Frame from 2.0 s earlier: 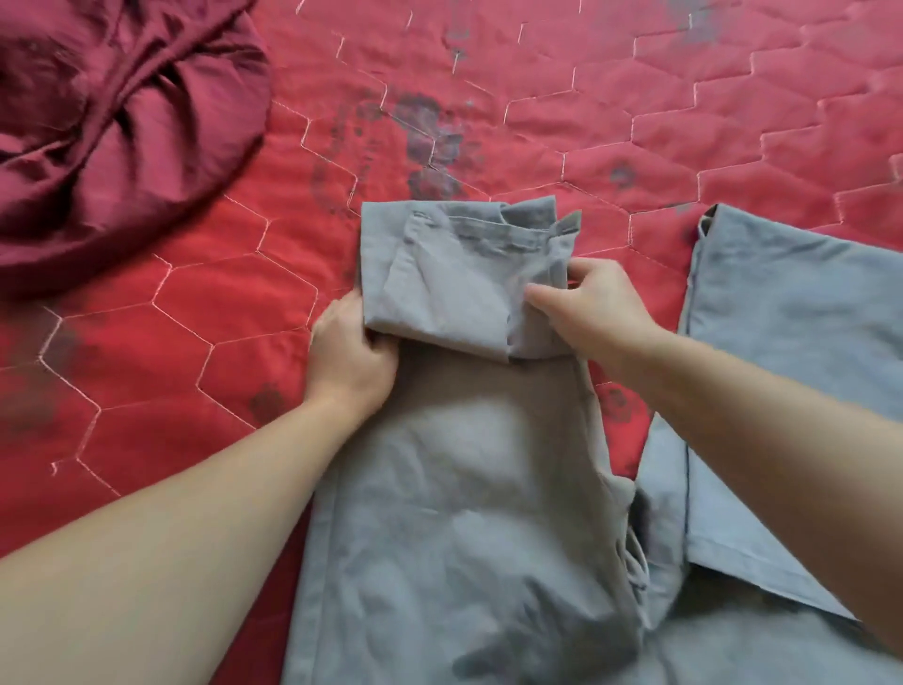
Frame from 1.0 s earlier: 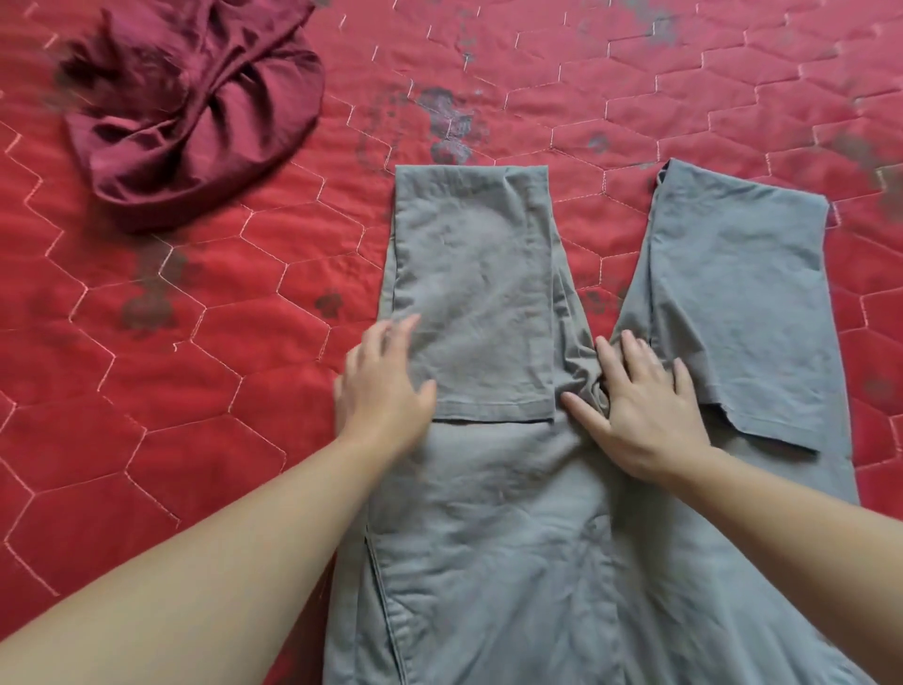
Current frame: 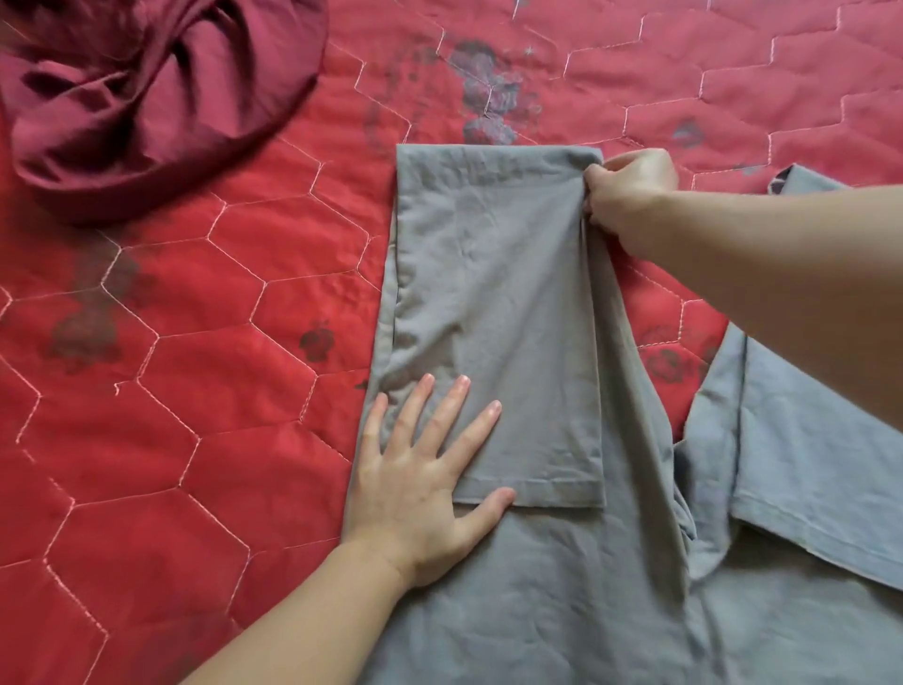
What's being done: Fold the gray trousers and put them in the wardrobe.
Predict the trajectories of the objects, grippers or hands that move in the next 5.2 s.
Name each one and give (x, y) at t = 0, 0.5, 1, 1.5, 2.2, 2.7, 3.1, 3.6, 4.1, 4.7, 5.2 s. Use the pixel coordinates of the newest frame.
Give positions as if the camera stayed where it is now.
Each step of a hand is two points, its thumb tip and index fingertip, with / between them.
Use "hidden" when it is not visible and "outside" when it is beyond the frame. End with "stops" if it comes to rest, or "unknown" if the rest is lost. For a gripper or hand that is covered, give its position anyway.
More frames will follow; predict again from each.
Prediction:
gray trousers: (656, 523) (679, 591) outside outside outside (671, 442) (671, 442) (700, 470) (702, 559) (656, 579) (625, 555)
left hand: (505, 488)/(490, 408) (506, 469)/(492, 383) outside outside outside (542, 393)/(568, 323) (599, 500)/(581, 410) (628, 633)/(625, 510) outside/(604, 632) outside/(821, 592) outside/(790, 581)
right hand: (592, 172)/(577, 179) (530, 496)/(538, 407) outside outside outside (853, 469)/(868, 392) (714, 506)/(719, 422) outside/(711, 549) outside/(722, 671) (864, 642)/(844, 543) (873, 353)/(885, 284)

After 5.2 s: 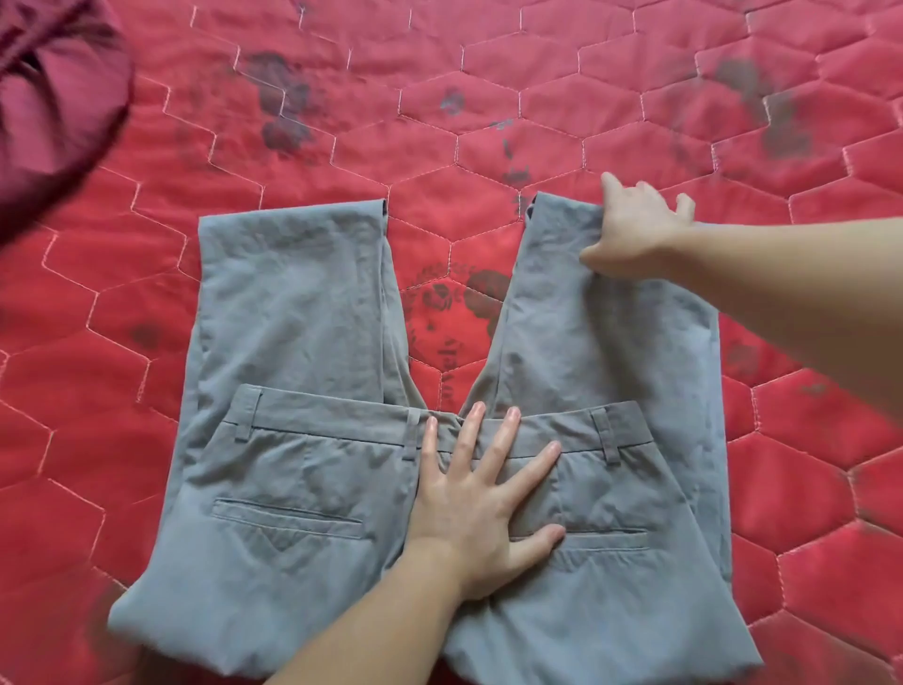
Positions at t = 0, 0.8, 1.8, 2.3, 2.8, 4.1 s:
gray trousers: (444, 459) (422, 526) (423, 505) (414, 502) (378, 483) (387, 550)
left hand: (557, 529)/(548, 444) (412, 448)/(456, 490) (562, 589)/(530, 460) (531, 606)/(503, 463) (303, 493)/(301, 420) (61, 465)/(189, 481)
right hand: (601, 256)/(610, 199) (537, 565)/(530, 559) (560, 508)/(579, 426) (513, 483)/(512, 412) (384, 354)/(395, 294) (288, 554)/(301, 537)

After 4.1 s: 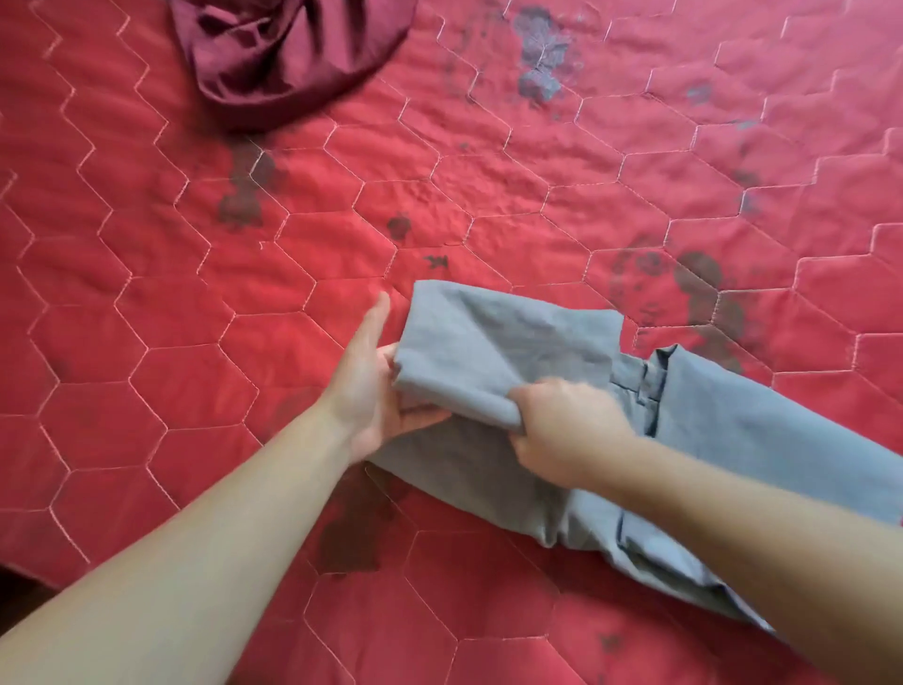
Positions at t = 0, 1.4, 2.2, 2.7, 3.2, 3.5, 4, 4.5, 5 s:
gray trousers: (614, 438) (616, 464) (795, 477) (792, 497) (762, 507) (758, 508) (748, 508) (736, 515) (834, 471)
left hand: (398, 299)/(452, 345) (430, 426)/(383, 389) (887, 482)/(813, 366) (859, 551)/(866, 517) (711, 431)/(666, 420) (726, 447)/(665, 444) (683, 409)/(654, 455) (706, 489)/(645, 467) (836, 431)/(768, 455)
right hand: (514, 422)/(516, 415) (476, 481)/(490, 420) (852, 412)/(744, 420) (864, 531)/(830, 512) (847, 518)/(823, 554) (850, 532)/(820, 570) (823, 517)/(864, 530) (842, 489)/(808, 520) outside

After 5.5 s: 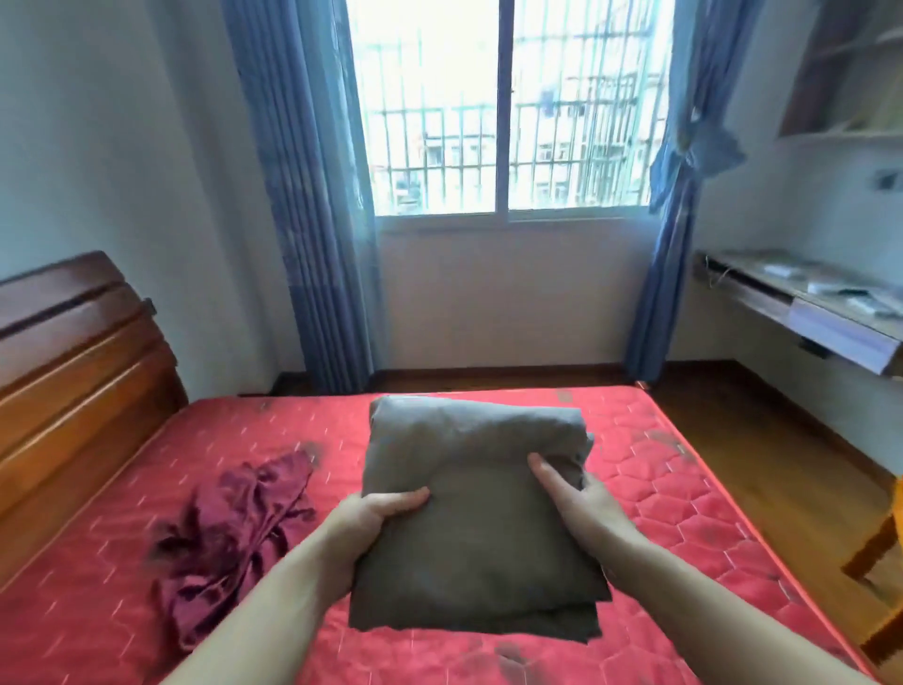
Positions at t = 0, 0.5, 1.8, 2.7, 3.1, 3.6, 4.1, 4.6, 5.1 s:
gray trousers: (477, 516) (30, 583) hidden hidden hidden hidden hidden hidden hidden
left hand: (431, 507)/(433, 509) outside unknown
right hand: (525, 458)/(524, 475) (131, 378)/(155, 417) unknown

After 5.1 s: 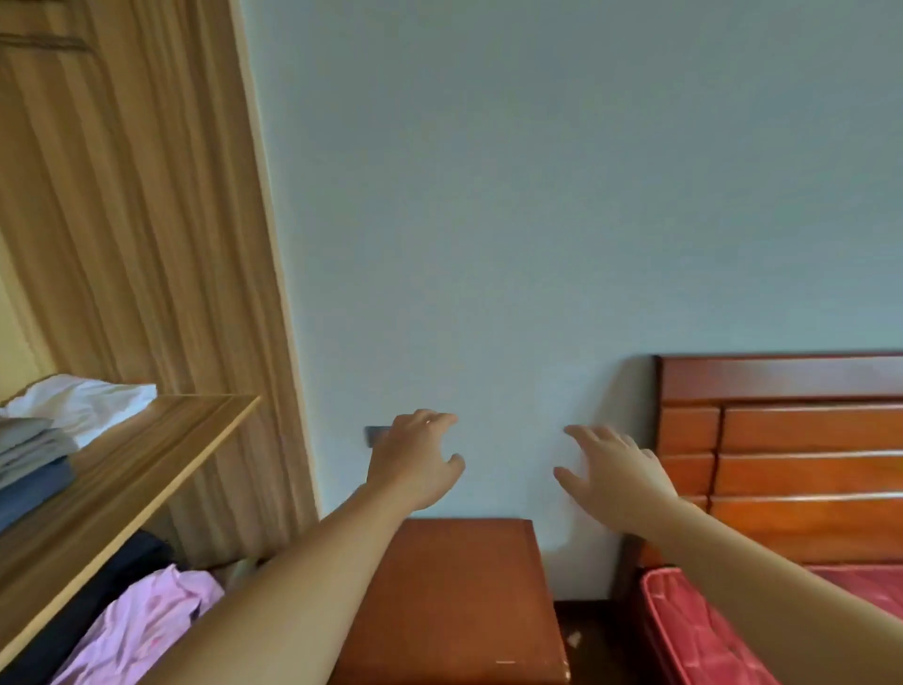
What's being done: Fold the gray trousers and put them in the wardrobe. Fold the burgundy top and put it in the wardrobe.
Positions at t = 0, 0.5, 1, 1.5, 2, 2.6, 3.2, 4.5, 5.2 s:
left hand: (459, 451)/(457, 412) outside outside outside outside outside outside outside outside
right hand: (554, 462)/(563, 421) outside outside outside outside outside outside outside outside

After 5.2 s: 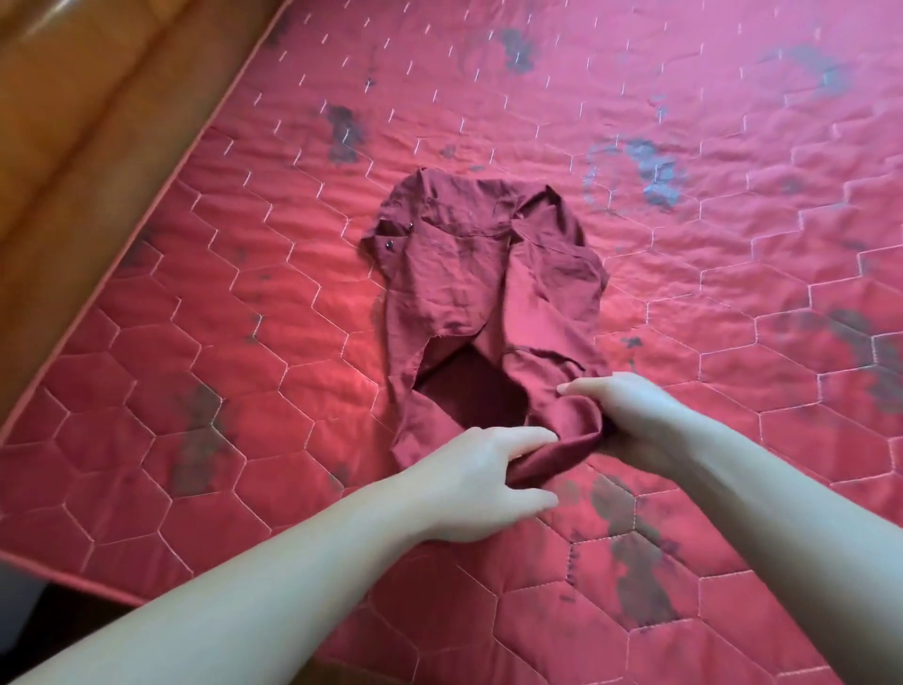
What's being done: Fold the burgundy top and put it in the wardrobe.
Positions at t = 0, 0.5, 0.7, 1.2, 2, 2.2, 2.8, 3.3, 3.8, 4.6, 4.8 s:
burgundy top: (491, 318) outside outside hidden hidden hidden hidden hidden hidden hidden hidden
left hand: (555, 489)/(559, 463) outside unknown

